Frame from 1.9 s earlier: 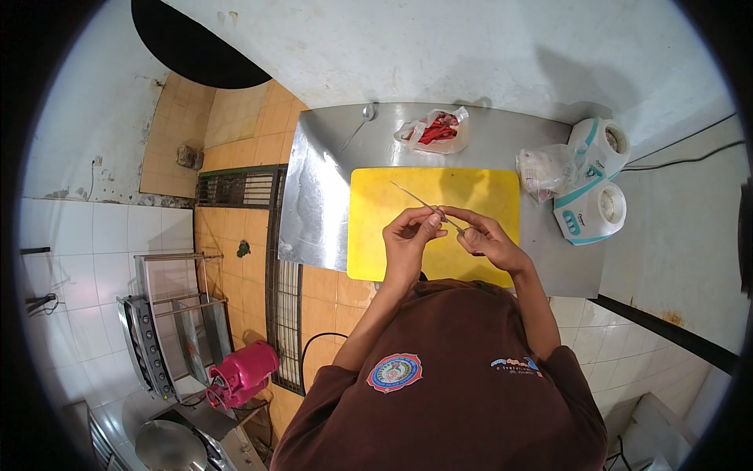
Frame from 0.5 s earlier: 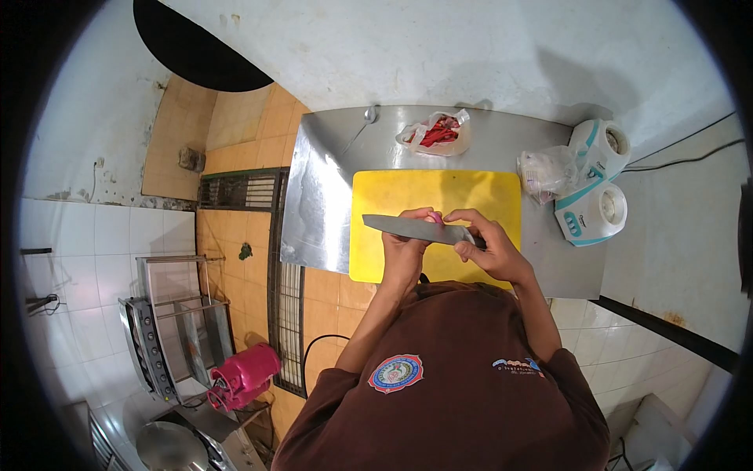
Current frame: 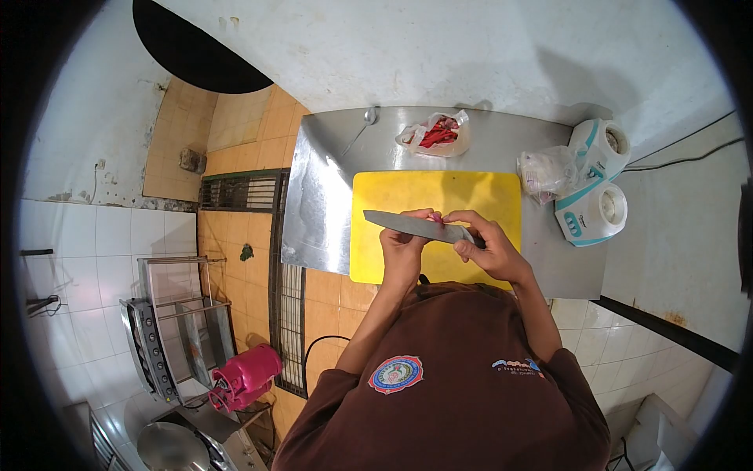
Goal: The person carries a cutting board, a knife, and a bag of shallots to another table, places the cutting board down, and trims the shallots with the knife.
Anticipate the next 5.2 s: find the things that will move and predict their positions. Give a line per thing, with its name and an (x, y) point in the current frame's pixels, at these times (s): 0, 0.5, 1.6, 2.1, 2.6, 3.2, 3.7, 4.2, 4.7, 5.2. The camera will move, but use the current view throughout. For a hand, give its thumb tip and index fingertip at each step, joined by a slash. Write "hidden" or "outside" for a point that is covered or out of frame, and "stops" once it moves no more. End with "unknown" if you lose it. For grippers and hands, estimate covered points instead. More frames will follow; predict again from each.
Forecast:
kitchen knife with black handle: (425, 228) (420, 225) (433, 218) (446, 208) (440, 215) (446, 210) (439, 222) (428, 246) stops
small purple shallot: (435, 218) (431, 218) (441, 228) (444, 229) (439, 227) (430, 223) (437, 229) (433, 234) stops
left hand: (433, 227)/(429, 213) (424, 222)/(424, 210) (438, 227)/(441, 210) (446, 234)/(447, 217) (441, 226)/(440, 216) (435, 224)/(432, 214) (438, 228)/(437, 216) (435, 233)/(426, 232) stops
right hand: (454, 245)/(447, 222) (448, 242)/(442, 221) (459, 237)/(453, 216) (467, 234)/(459, 212) (466, 237)/(455, 216) (471, 234)/(463, 219) (465, 242)/(456, 218) (458, 259)/(445, 227) (458, 262)/(439, 237) (456, 262)/(438, 237)

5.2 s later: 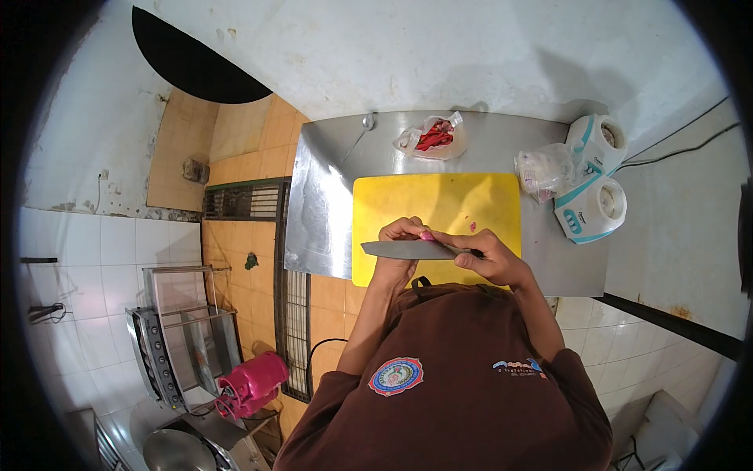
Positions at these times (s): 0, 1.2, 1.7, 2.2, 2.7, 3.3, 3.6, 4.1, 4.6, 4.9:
kitchen knife with black handle: (422, 251) (423, 249) (429, 242) (433, 246) (431, 234) (439, 236) (436, 232) (446, 221) (458, 214) (447, 220)
small purple shallot: (426, 235) (433, 230) (435, 227) (439, 226) (434, 219) (440, 222) (438, 219) (441, 228) (438, 219) (436, 225)
left hand: (429, 234)/(420, 236) (434, 230)/(430, 226) (434, 223)/(435, 226) (438, 226)/(436, 221) (430, 218)/(430, 221) (438, 228)/(437, 217) (440, 231)/(437, 219) (444, 227)/(445, 213) (436, 224)/(441, 210) (438, 224)/(443, 214)
right hand: (453, 260)/(435, 237) (452, 263)/(438, 224) (456, 258)/(442, 224) (458, 259)/(446, 216) (459, 247)/(446, 215) (463, 251)/(448, 211) (460, 248)/(447, 216) (465, 244)/(451, 213) (475, 239)/(461, 208) (470, 245)/(456, 212)

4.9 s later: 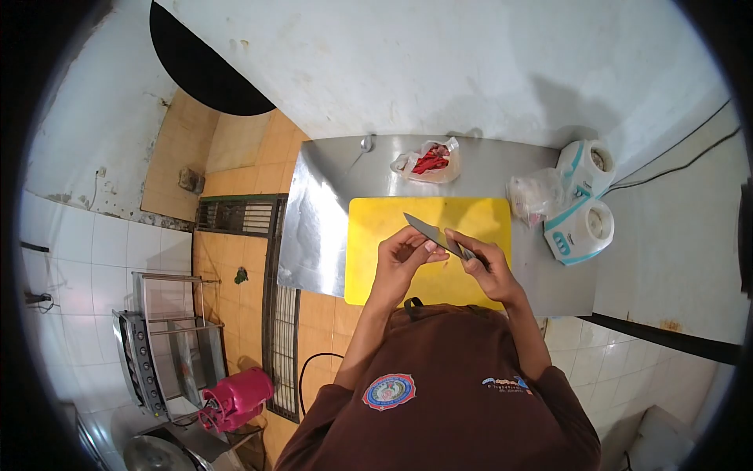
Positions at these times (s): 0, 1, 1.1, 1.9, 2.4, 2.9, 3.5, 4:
kitchen knife with black handle: (442, 239) (452, 241) (443, 248) (445, 236) (431, 255) (446, 241) (443, 239) (453, 231)
right hand: (464, 262)/(451, 231) (467, 257)/(453, 227) (462, 263)/(449, 230) (459, 259)/(450, 231) (454, 274)/(444, 241) (462, 263)/(453, 234) (463, 260)/(452, 231) (468, 254)/(453, 230)

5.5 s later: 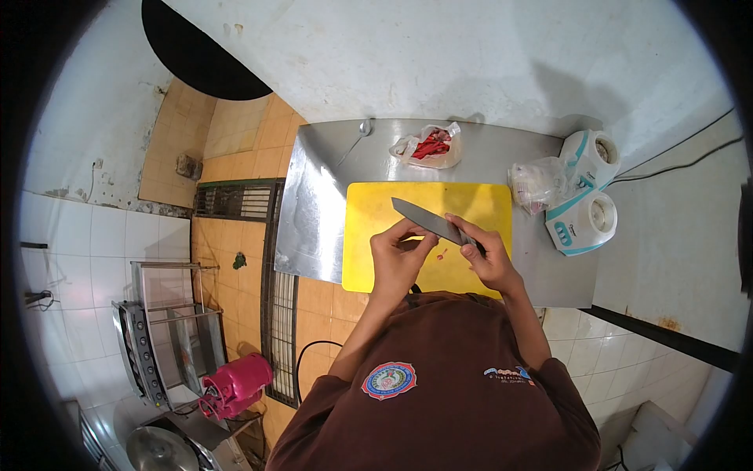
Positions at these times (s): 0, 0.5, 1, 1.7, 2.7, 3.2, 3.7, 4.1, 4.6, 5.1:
kitchen knife with black handle: (439, 226) (449, 214) (446, 204) (441, 211) (441, 220) (442, 216) (441, 215) (443, 209) (436, 214) (445, 212)
small purple shallot: (433, 234) (443, 222) stops
right hand: (458, 249)/(449, 218) (463, 240)/(451, 210) (465, 235)/(446, 211) (459, 238)/(441, 215) (459, 242)/(437, 216) (458, 239)/(437, 215) (456, 244)/(438, 217) (458, 238)/(438, 214) (451, 243)/(434, 218) (459, 241)/(435, 219)

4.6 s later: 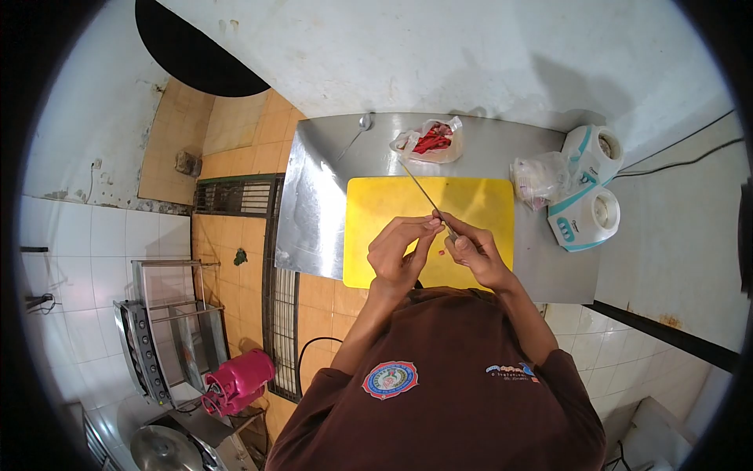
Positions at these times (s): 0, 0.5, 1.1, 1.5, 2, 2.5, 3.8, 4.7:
kitchen knife with black handle: (438, 211) (447, 208) (438, 220) (433, 218) (444, 212) (494, 208) (462, 197) (466, 198)
left hand: (434, 227)/(430, 225) (435, 232)/(427, 226) (427, 226)/(420, 226) (427, 230)/(422, 236) (430, 229)/(424, 235) (441, 239)/(437, 241) (424, 219)/(418, 203) (442, 230)/(440, 217)
right hand: (453, 240)/(436, 215) (461, 238)/(437, 216) (455, 249)/(438, 215) (454, 257)/(435, 221) (459, 246)/(441, 216) (453, 231)/(454, 225) (454, 221)/(456, 224) (450, 226)/(451, 220)

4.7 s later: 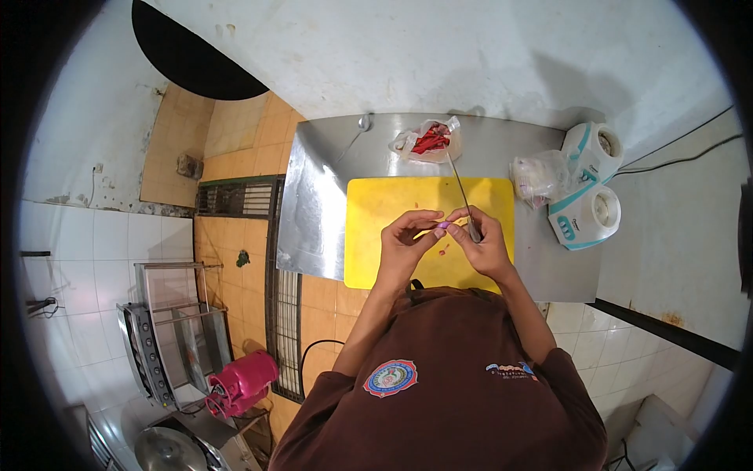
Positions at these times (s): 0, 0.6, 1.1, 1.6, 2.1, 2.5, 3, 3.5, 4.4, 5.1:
kitchen knife with black handle: (464, 198) (456, 208) (416, 240) (415, 236) (412, 236) (414, 242) (436, 220) (417, 232) (433, 219) (422, 232)
small purple shallot: (444, 226) (441, 238) (429, 230) (427, 225) (427, 226) (430, 226) (432, 232) (429, 223) (436, 233) (433, 220)
left hand: (441, 231)/(438, 217) (440, 240)/(445, 230) (428, 231)/(433, 220) (425, 230)/(430, 225) (425, 232)/(430, 223) (421, 228)/(427, 220) (426, 231)/(432, 221) (422, 231)/(426, 218) (430, 230)/(438, 220) (424, 227)/(431, 216)
right hand: (449, 227)/(449, 220) (447, 233)/(451, 228) (442, 257)/(432, 218) (440, 256)/(432, 216) (440, 253)/(431, 215) (440, 258)/(433, 213) (451, 247)/(443, 208) (443, 253)/(435, 216) (457, 244)/(444, 214) (447, 254)/(441, 209)

